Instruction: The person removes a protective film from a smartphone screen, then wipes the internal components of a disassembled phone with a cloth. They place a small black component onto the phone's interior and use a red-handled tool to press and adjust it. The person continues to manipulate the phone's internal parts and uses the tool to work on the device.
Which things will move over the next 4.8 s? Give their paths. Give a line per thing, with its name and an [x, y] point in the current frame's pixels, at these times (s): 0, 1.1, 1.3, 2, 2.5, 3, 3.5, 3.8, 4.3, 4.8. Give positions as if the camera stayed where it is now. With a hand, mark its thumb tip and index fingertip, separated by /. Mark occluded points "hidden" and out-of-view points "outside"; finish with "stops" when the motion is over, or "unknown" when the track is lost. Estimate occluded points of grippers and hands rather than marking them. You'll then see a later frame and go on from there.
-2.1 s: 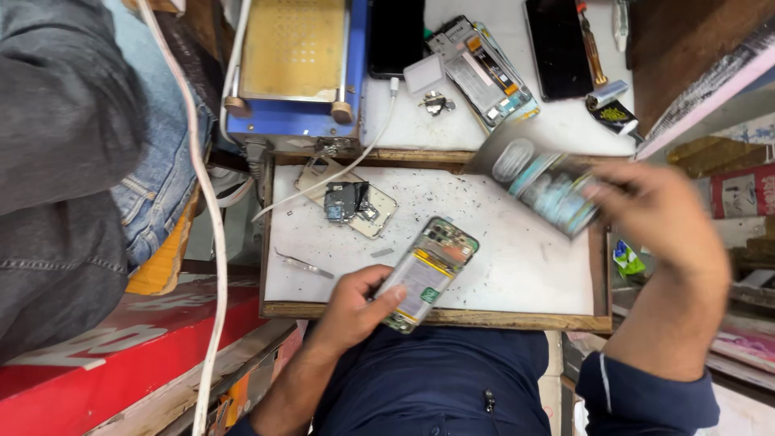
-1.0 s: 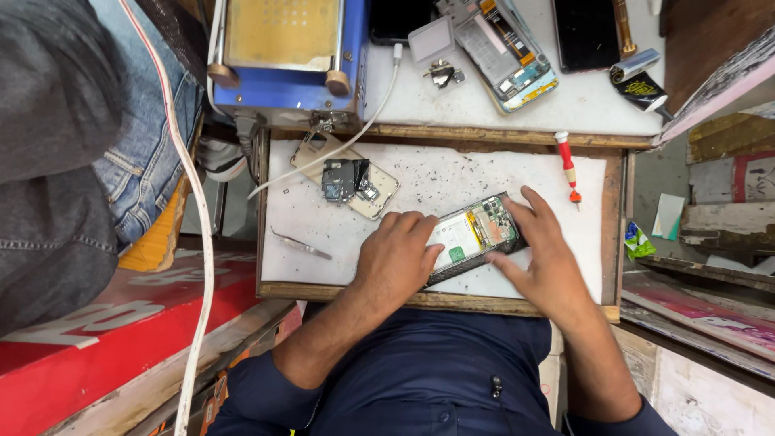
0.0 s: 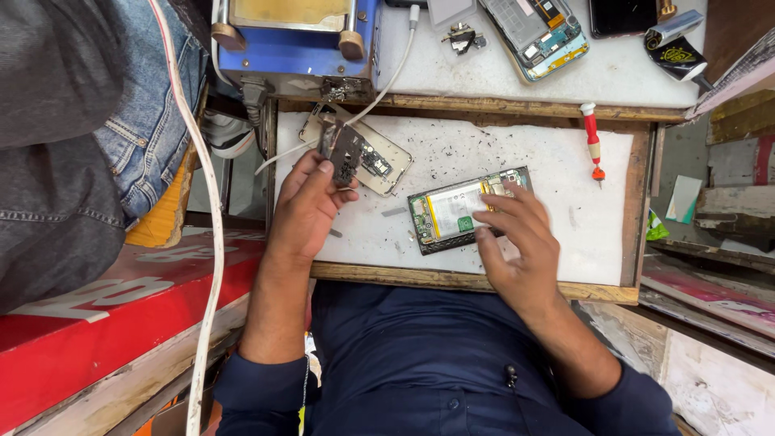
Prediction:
opened phone with exposed battery: [464, 208] [464, 208] [464, 208] [498, 195] [488, 197] [487, 201] [483, 202] [480, 203] stops
black motherboard cover: [344, 153] [422, 206] [438, 205] [510, 195] [509, 198] stops
left hand: [328, 165]/[341, 151] [383, 212]/[404, 180] [439, 237]/[432, 195] [499, 228]/[503, 188] [498, 229]/[503, 191] [493, 223]/[497, 188] [491, 214]/[494, 184] [488, 225]/[494, 192] [491, 229]/[497, 187] [495, 227]/[496, 184]
right hand: [480, 230]/[477, 214] [444, 210]/[439, 189] [462, 216]/[457, 196] [545, 294]/[528, 291] [669, 232]/[663, 231] [515, 207]/[521, 185] [512, 206]/[515, 179] [508, 215]/[514, 184] stops

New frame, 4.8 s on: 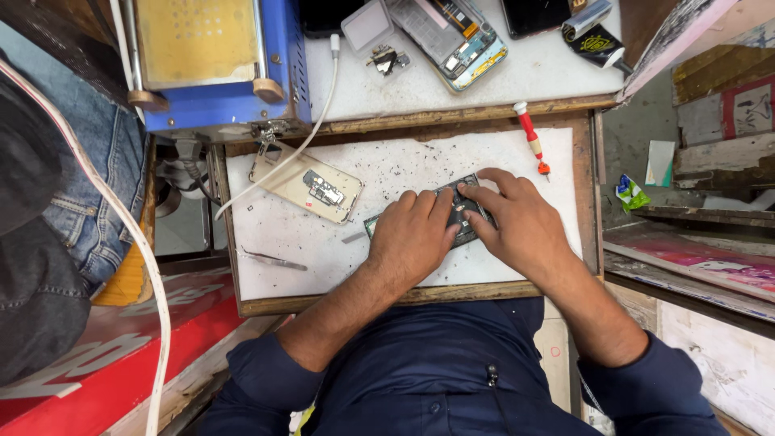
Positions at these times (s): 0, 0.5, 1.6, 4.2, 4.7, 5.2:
black motherboard cover: [461, 208] [462, 207] [330, 201] stops
left hand: [456, 233]/[449, 192] [459, 243]/[447, 183] [335, 204]/[317, 174] [316, 232]/[307, 215] [322, 228]/[315, 211] [316, 230]/[309, 214]
right hand: [467, 218]/[463, 187] [475, 222]/[476, 192] [568, 51]/[565, 25] unknown

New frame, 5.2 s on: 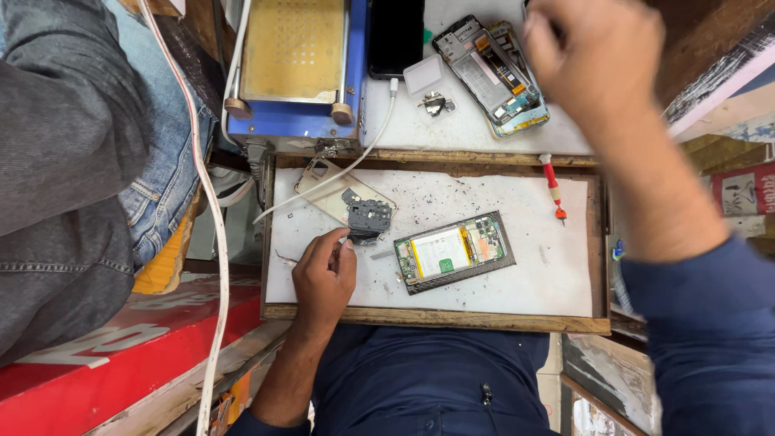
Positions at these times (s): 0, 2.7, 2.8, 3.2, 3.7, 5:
pink patterned cloth: hidden hidden outside [354, 298] [378, 323] [407, 346]
left hand: [348, 244]/[344, 228] [337, 270]/[334, 254] [343, 269]/[342, 254] [344, 300]/[333, 258] [339, 308]/[339, 295] [395, 329]/[382, 328]

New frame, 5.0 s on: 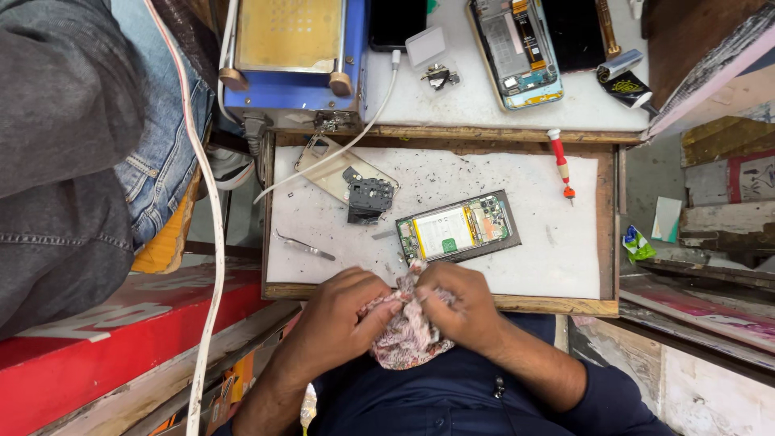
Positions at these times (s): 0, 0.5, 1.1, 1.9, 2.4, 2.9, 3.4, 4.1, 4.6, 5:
opened phone with exposed battery: [452, 230] [452, 230] [452, 230] [452, 230] [474, 229] stops
pink patterned cloth: [408, 325] [404, 302] [397, 266] [421, 308] [472, 218] [392, 231] stops
left hand: [396, 308]/[383, 307] [409, 279]/[404, 277] [417, 261]/[403, 253] [444, 287]/[452, 278] [467, 224]/[481, 206] [467, 224]/[481, 206] [468, 222]/[480, 205] [474, 224]/[488, 202] stops
right hand: [420, 292]/[424, 295] [414, 287]/[410, 241] [406, 298]/[395, 273] [462, 273]/[461, 264] [488, 250]/[492, 229] stops

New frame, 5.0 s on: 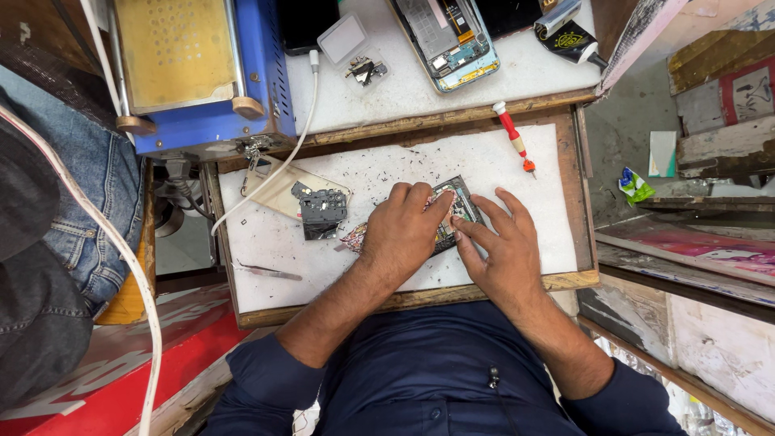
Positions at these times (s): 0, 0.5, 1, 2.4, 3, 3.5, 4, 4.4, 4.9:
opened phone with exposed battery: [442, 220] [441, 220] [442, 220] [439, 221] [411, 230] stops
pink patterned cloth: [355, 239] [355, 237] [355, 237] [355, 236] [312, 220] [249, 229] [237, 257] stops
left hand: [436, 220]/[448, 193] [438, 220]/[452, 201] [437, 218]/[451, 198] [433, 220]/[447, 195] [318, 223]/[309, 208] [268, 241]/[252, 229] [332, 221]/[295, 181] [332, 219]/[293, 177] [330, 222]/[314, 189]
right hand: [459, 236]/[456, 220] [461, 236]/[458, 220] [461, 236]/[458, 220] [460, 235]/[456, 218] [461, 238]/[458, 219] [486, 236]/[479, 222] [490, 233]/[482, 220] [458, 239]/[450, 229] [352, 222]/[349, 196]

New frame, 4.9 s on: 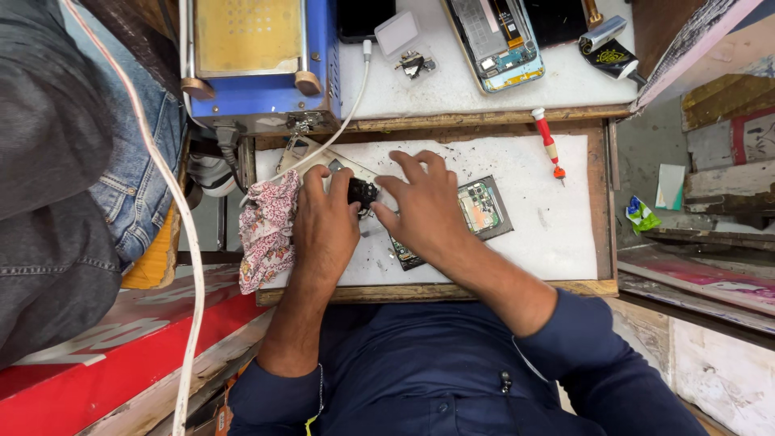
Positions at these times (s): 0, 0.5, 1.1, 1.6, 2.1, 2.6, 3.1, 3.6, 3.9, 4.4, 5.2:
black motherboard cover: [360, 194] [370, 201] [344, 217] [338, 204] [337, 209] [339, 202] [346, 207] [352, 214] [350, 205] [355, 213] [358, 208]
pink patterned cloth: [268, 230] [284, 197] [268, 227] [270, 225] [269, 228] [270, 226] [266, 228] stops
left hand: [358, 209]/[348, 174] [295, 204]/[275, 182] [342, 214]/[334, 205] [342, 216]/[338, 206] [340, 215]/[332, 207] [340, 216]/[342, 206] [347, 218]/[350, 206] [339, 206]/[332, 199] [348, 207]/[343, 198] [340, 207]/[344, 195] [352, 207]/[345, 195]
right hand: [382, 209]/[382, 184] [394, 196]/[392, 182] [355, 223]/[350, 203] [356, 222]/[352, 198] [355, 228]/[348, 204] [359, 225]/[354, 200] [367, 220]/[360, 199] [364, 222]/[359, 202] [364, 222]/[360, 199] [364, 221]/[358, 196] [372, 217]/[367, 196]

